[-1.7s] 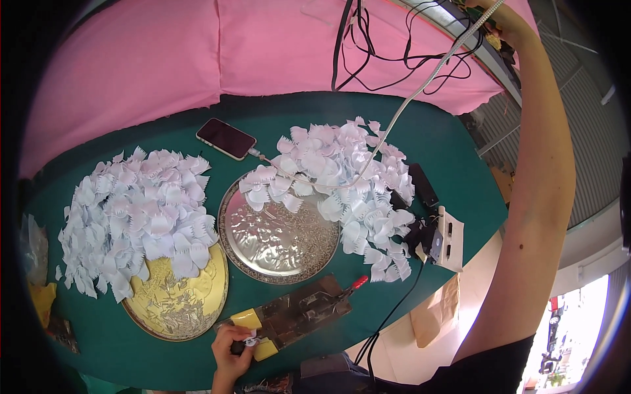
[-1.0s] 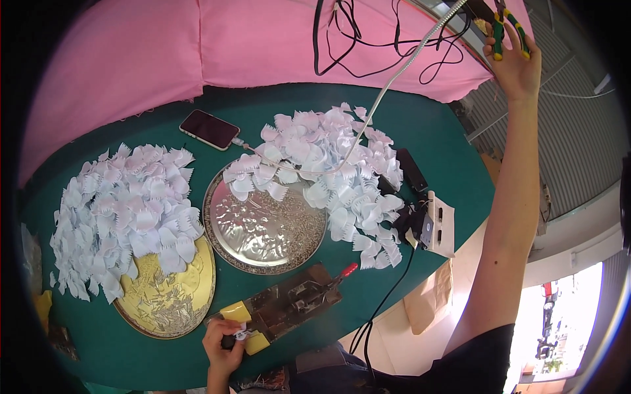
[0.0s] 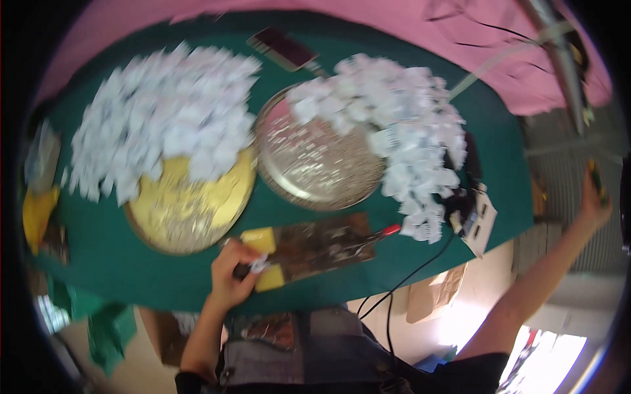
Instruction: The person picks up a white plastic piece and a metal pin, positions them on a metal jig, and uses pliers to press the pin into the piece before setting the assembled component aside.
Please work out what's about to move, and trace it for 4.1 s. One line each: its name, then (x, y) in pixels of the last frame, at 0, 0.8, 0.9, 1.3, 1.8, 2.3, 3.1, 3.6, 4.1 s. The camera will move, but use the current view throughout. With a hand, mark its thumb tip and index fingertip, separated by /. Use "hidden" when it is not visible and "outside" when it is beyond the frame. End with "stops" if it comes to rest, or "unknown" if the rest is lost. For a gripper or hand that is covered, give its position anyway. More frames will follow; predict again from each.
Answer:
green and yellow needle-nose pliers: (595, 179) (324, 261) (323, 261) (322, 260) (323, 259) (321, 261) (327, 265) (326, 267) (318, 272)
right hand: (606, 196)/(598, 174) (355, 282)/(328, 244) (353, 281)/(324, 244) (353, 275)/(322, 244) (357, 274)/(325, 242) (355, 273)/(323, 244) (356, 289)/(336, 251) (357, 297)/(336, 257) (346, 302)/(327, 259)

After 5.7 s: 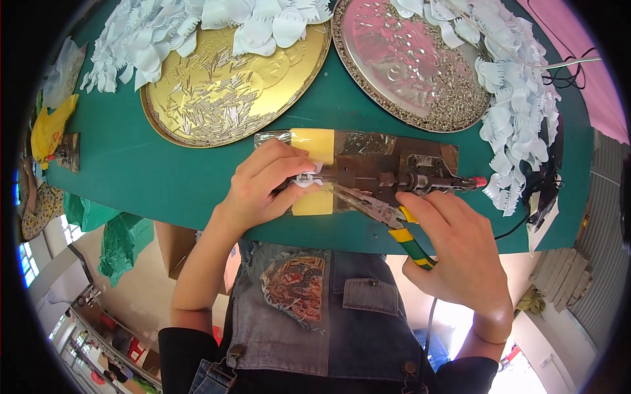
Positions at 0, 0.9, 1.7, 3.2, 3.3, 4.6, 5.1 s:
green and yellow needle-nose pliers: (388, 214) (365, 208) (317, 204) (553, 214) (549, 221) stops
white plastic claw clip: (309, 178) (311, 172) (319, 169) (294, 178) (294, 178) (307, 181) (310, 176)
red-handled lever of the metal jig: (476, 182) (476, 182) (476, 182) (476, 182) (476, 182) (510, 199) (500, 195)
left hand: (314, 183)/(312, 165) (317, 178)/(315, 165) (322, 177)/(318, 163) (299, 180)/(295, 167) (299, 180)/(295, 167) (313, 184)/(310, 171) (316, 181)/(314, 168)
right hand: (419, 256)/(404, 201) (410, 254)/(387, 192) (408, 236)/(392, 192) (556, 210)/(563, 215) (561, 212)/(569, 217) (540, 172)/(522, 191) (546, 172)/(518, 182)

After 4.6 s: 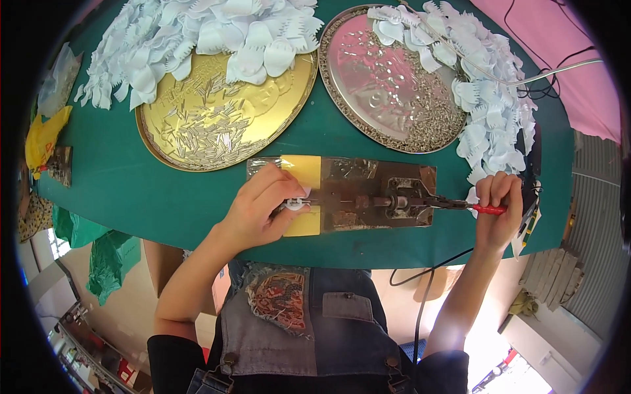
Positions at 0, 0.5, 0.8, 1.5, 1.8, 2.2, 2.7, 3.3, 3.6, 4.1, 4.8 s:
white plastic claw clip: (297, 202) (300, 198) (300, 196) (301, 200) (302, 202) (302, 200) (301, 197) (93, 229) hidden hidden hidden
red-handled lever of the metal jig: (487, 209) (477, 207) (470, 202) (484, 203) (483, 203) (468, 207) (460, 196) stops
left hand: (302, 205)/(300, 193) (305, 202)/(303, 191) (306, 202)/(305, 191) (307, 203)/(304, 193) (307, 204)/(304, 195) (308, 203)/(306, 193) (310, 210)/(304, 191) (89, 247)/(86, 239) (135, 245)/(126, 250) (107, 205)/(90, 203) (128, 192)/(115, 183)
right hand: (515, 182)/(499, 201) (519, 181)/(493, 193) (509, 178)/(476, 181) (526, 178)/(515, 188) (518, 178)/(512, 185) (513, 182)/(484, 187) (499, 191)/(504, 179) (496, 236)/(503, 231) (530, 236)/(538, 236) (534, 226)/(531, 220) unknown

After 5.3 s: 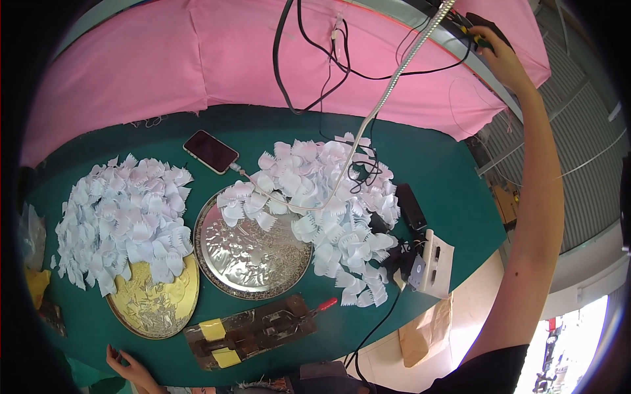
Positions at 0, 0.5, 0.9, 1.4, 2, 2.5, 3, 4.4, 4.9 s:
white toothed plastic clip half: hidden hidden (145, 271) (160, 265) (205, 346) (224, 347) stops
white toothed plastic clip half: hidden hidden hidden (269, 212) (267, 214) (232, 263) (203, 345) (208, 345) (209, 344)
left hand: (118, 351)/(107, 344) (122, 353)/(112, 346) (152, 279)/(147, 266) (160, 273)/(157, 264) (203, 348)/(202, 340) (223, 350)/(220, 346) (224, 348)/(205, 332) (223, 351)/(217, 341) (225, 351)/(219, 341)
right hand: (481, 48)/(471, 25) (499, 152)/(501, 133) (411, 299)/(406, 293) (337, 267)/(331, 260) (269, 221)/(267, 201) (247, 261)/(247, 251) (225, 348)/(215, 339) (183, 302)/(183, 297) (194, 308)/(190, 299)

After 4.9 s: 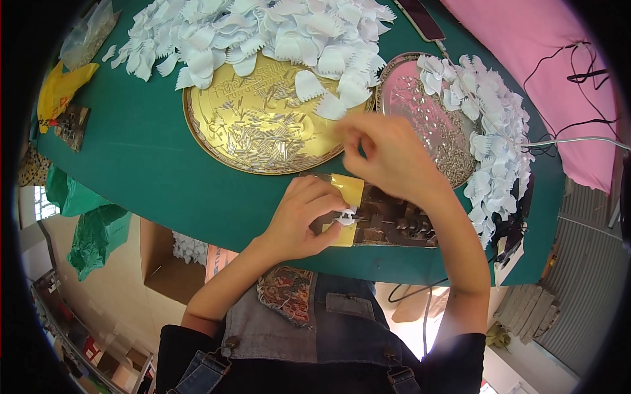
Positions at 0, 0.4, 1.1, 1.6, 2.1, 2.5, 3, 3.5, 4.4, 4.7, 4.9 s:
thin metal pin: (330, 132) (348, 213) (354, 217) (355, 215) (356, 216) (356, 216) (356, 216) (356, 216) hidden hidden hidden
small metal spring: hidden hidden hidden hidden (437, 148) (451, 143) (432, 157) (447, 147) (343, 210) stops
right hand: (350, 152)/(347, 137) (356, 217)/(359, 211) (368, 222)/(367, 218) (364, 223)/(367, 214) (440, 152)/(444, 145) (447, 146)/(451, 145) (434, 164)/(436, 162) (451, 152)/(445, 142) (357, 218)/(350, 210) (352, 222)/(347, 215) (351, 220)/(350, 214)

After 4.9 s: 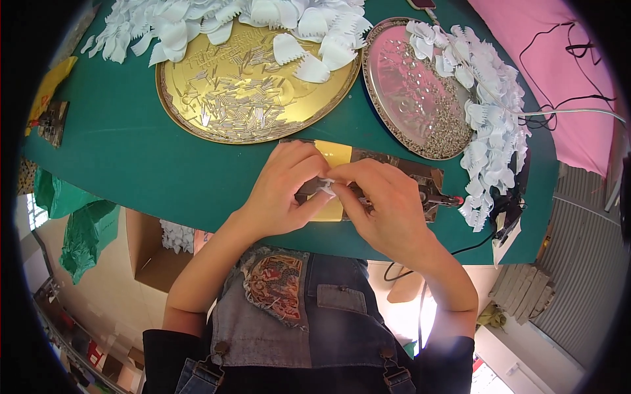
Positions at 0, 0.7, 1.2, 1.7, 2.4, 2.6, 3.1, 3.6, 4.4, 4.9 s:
right hand: (338, 190)/(337, 183) (347, 198)/(338, 188) (346, 201)/(339, 192) (349, 202)/(338, 190) (341, 186)/(335, 174) (342, 187)/(342, 178) (340, 189)/(341, 183) (347, 202)/(340, 180) (337, 199)/(338, 187) (339, 190)/(338, 181)

